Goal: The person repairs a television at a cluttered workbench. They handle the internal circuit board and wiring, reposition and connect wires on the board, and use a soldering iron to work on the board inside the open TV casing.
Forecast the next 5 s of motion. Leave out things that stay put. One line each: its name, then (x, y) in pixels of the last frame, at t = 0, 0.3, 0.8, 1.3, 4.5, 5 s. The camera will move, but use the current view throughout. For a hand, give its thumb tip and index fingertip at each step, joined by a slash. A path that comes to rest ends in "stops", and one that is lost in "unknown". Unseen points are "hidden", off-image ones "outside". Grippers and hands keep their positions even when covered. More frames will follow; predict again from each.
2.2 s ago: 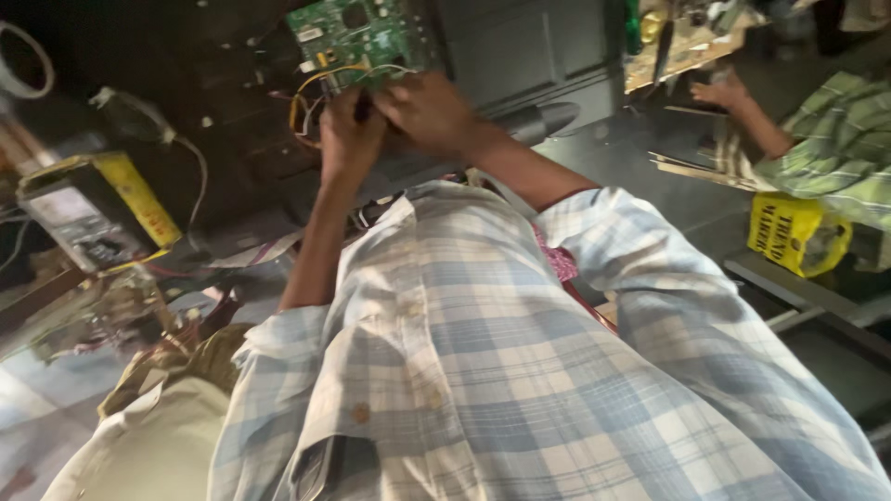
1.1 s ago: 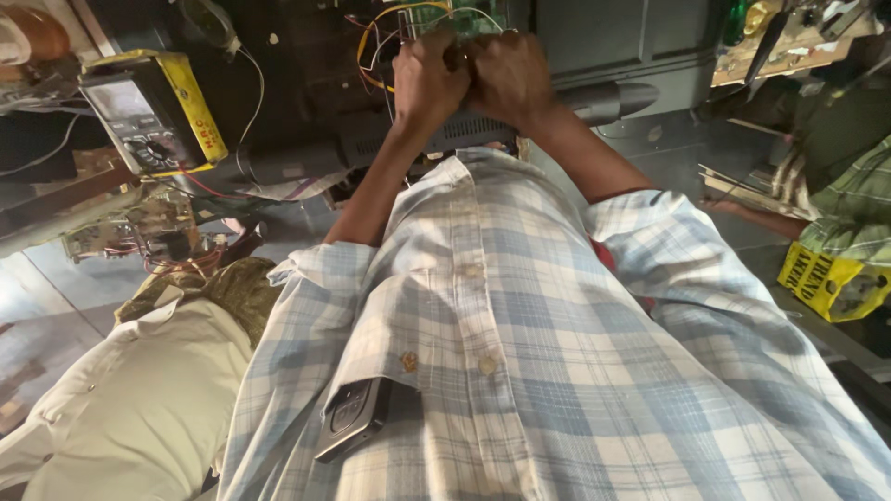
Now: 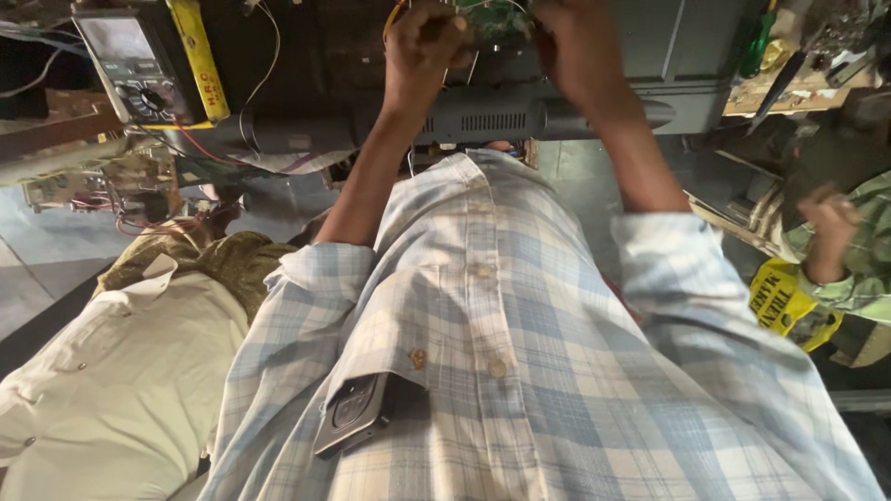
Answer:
thin white wire: (510, 6) (476, 6) outside (483, 2) (575, 28) (571, 22)
yellow and red wire bundle: (391, 15) (394, 14) (379, 13) (371, 15) hidden outside
left hand: (460, 24)/(458, 17) (445, 24)/(442, 18) (449, 10)/outside outside outside/(488, 8) (505, 8)/(526, 5)

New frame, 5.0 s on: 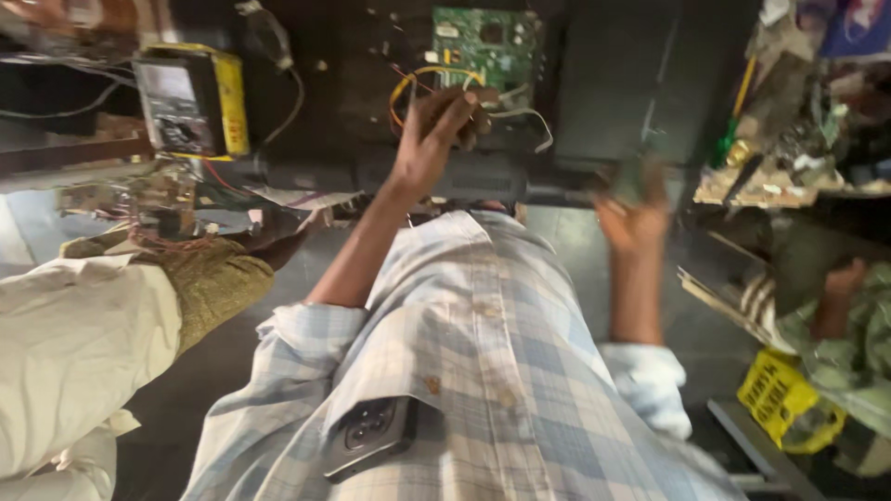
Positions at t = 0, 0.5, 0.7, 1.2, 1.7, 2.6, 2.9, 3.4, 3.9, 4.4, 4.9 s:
green-handled wire cutters: (633, 177) (505, 150) (499, 155) (503, 154) (520, 155) (525, 161) (516, 168) (572, 180) (516, 199) (452, 219) (97, 279)
thin white wire: (529, 113) (487, 97) (484, 93) (484, 119) (493, 123) (493, 124) (491, 119) (507, 118) (492, 110) (469, 94) (471, 95)
yellow and red wire bundle: (404, 82) (387, 83) (375, 86) (369, 89) (374, 89) (376, 89) (370, 92) (379, 87) (365, 97) (359, 85) (368, 76)
left hand: (469, 96)/(492, 95) (458, 105)/(480, 87) (448, 97)/(471, 103) (457, 116)/(462, 99) (472, 126)/(473, 112) (484, 151)/(473, 120) (492, 158)/(448, 146) (480, 142)/(447, 141) (423, 145)/(417, 85) (400, 80)/(399, 61) (396, 49)/(409, 31)
right hand: (657, 172)/(647, 165) (499, 154)/(491, 146) (499, 166)/(491, 155) (517, 175)/(498, 100) (533, 170)/(521, 112) (533, 185)/(530, 135) (514, 180)/(508, 142) (556, 187)/(566, 176) (574, 252)/(593, 247) (464, 230)/(418, 205) (133, 257)/(95, 252)

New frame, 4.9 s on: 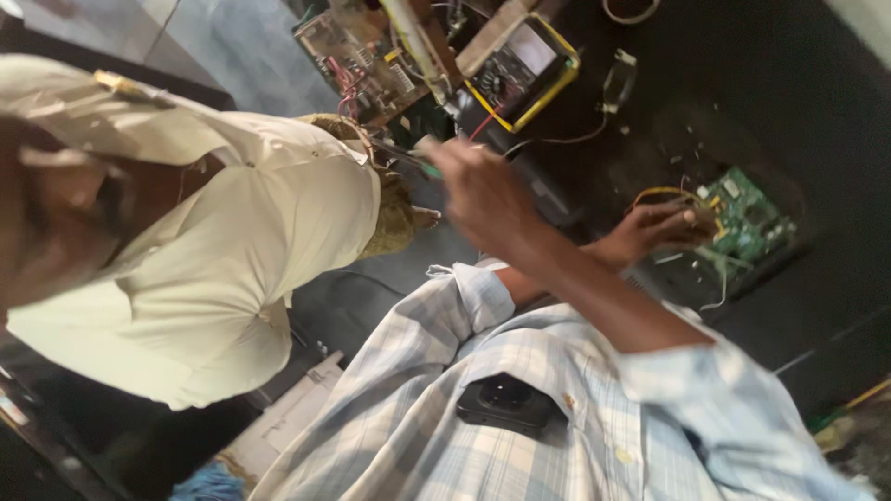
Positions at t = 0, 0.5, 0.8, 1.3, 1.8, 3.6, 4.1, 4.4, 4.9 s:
green-handled wire cutters: (419, 166) (814, 286) (752, 290) (735, 281) (734, 282) (748, 271) (749, 274) (751, 277) (744, 273)
thin white wire: (723, 271) (728, 268) (714, 266) (707, 266) (707, 266) (691, 252) stops
left hand: (723, 210)/(738, 207) (718, 213)/(740, 200) (701, 233)/(717, 231) (702, 236)/(713, 231) (705, 238)/(720, 228) unknown
right hand: (457, 176)/(438, 150) (800, 276)/(827, 249) (749, 310)/(781, 252) (738, 292)/(775, 244) (731, 293)/(765, 251) (731, 264)/(752, 282) (729, 268)/(750, 287) (730, 270)/(753, 289) (724, 269)/(747, 282)

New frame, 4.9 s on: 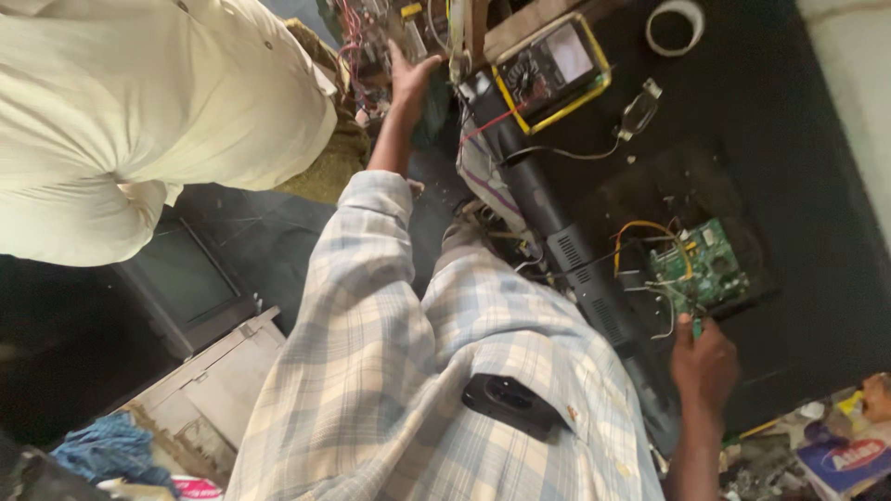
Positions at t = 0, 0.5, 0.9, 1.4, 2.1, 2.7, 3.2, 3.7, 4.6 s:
green-handled wire cutters: (696, 321) (686, 324) (692, 335) (678, 329) (646, 343) (631, 343) (644, 326) (643, 327) (642, 336)
thin white wire: (670, 303) (670, 303) (670, 303) (670, 303) (676, 313) (655, 303) (652, 300) (676, 316) (681, 321)
left hand: (447, 35)/(384, 3) (431, 65)/(395, 5) (439, 87)/(437, 85) (435, 126)/(417, 91) (635, 309)/(635, 301) (605, 307)/(604, 303) (616, 298)/(614, 294) (641, 305)/(641, 305) (650, 310)/(647, 308)
right hand: (682, 315)/(696, 329) (672, 319)/(682, 342) (678, 325)/(689, 345) (671, 324)/(683, 336) (640, 355)/(655, 344) (636, 360)/(642, 323) (641, 340)/(660, 310) (641, 352)/(655, 322) (636, 351)/(657, 341)

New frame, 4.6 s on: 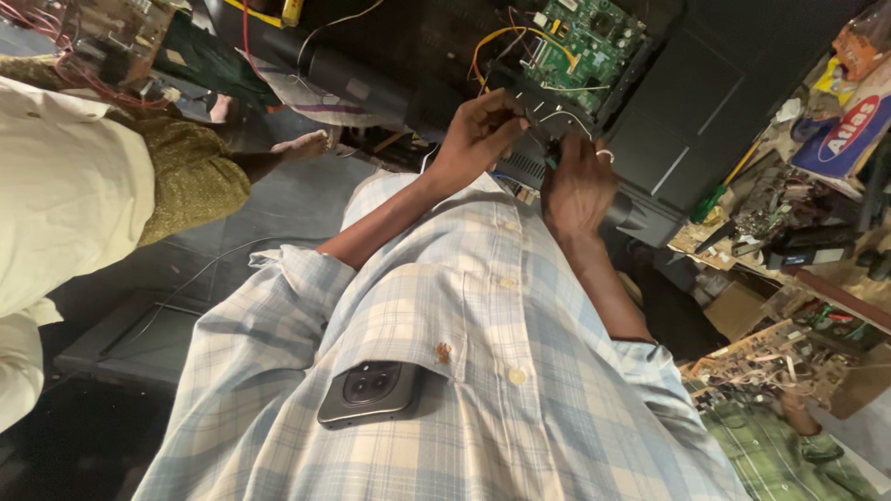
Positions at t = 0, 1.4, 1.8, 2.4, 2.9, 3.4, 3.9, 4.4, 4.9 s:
green-handled wire cutters: (548, 152) hidden (483, 182) (516, 188) (516, 188) hidden hidden hidden hidden
thin white wire: (562, 114) (579, 114) (579, 114) (597, 110) (611, 87) (589, 92) (590, 80) (578, 78) (574, 55)
yellow and red wire bundle: (489, 38) (481, 74) (501, 99) (497, 100) (494, 101) (486, 89) (498, 32) (520, 30) (528, 37)
left hand: (525, 125)/(523, 123) (492, 89)/(493, 104) (518, 76)/(533, 72) unknown
right hand: (555, 169)/(566, 146) (512, 219)/(516, 207) (492, 206)/(489, 178) (591, 127)/(599, 125) (595, 132)/(605, 132) (597, 133)/(615, 134) (711, 61)/(712, 56) (603, 70)/(610, 67) (578, 85)/(583, 69)

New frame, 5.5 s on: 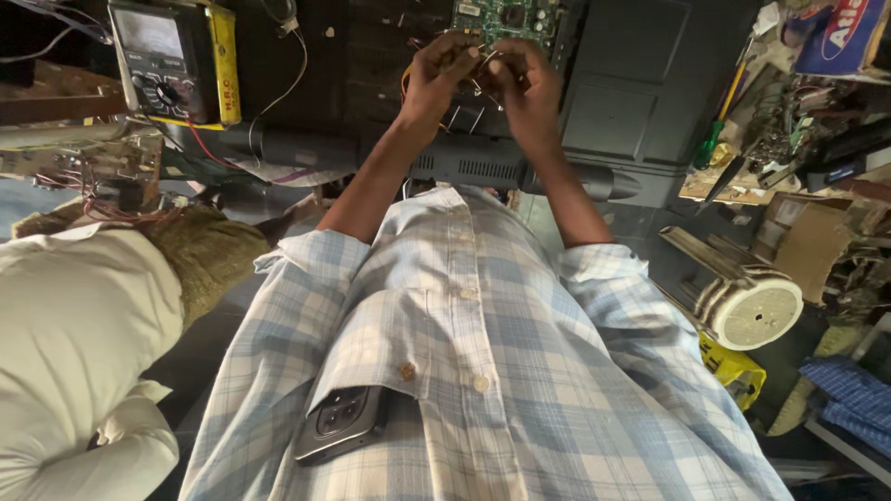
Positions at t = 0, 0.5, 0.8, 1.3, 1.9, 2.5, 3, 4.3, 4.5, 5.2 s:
thin white wire: (484, 86) (491, 88) (497, 110) (492, 103) (491, 106) (488, 106) (488, 99) (483, 99) (485, 112) (486, 112)
left hand: (479, 47)/(486, 41) (486, 48)/(492, 39) (495, 59)/(502, 51) (493, 77)/(499, 56) (491, 83)/(498, 63) (491, 98)/(483, 84) (491, 100)/(486, 86) (479, 107)/(471, 102) (479, 112)/(470, 108) (483, 110)/(483, 98)
right hand: (494, 65)/(499, 44) (503, 63)/(501, 58) (499, 71)/(503, 68) (507, 76)/(520, 58) (512, 89)/(506, 77) (500, 85)/(504, 81) (499, 87)/(494, 77) (479, 129)/(493, 83) (499, 106)/(494, 87) (489, 106)/(486, 98)

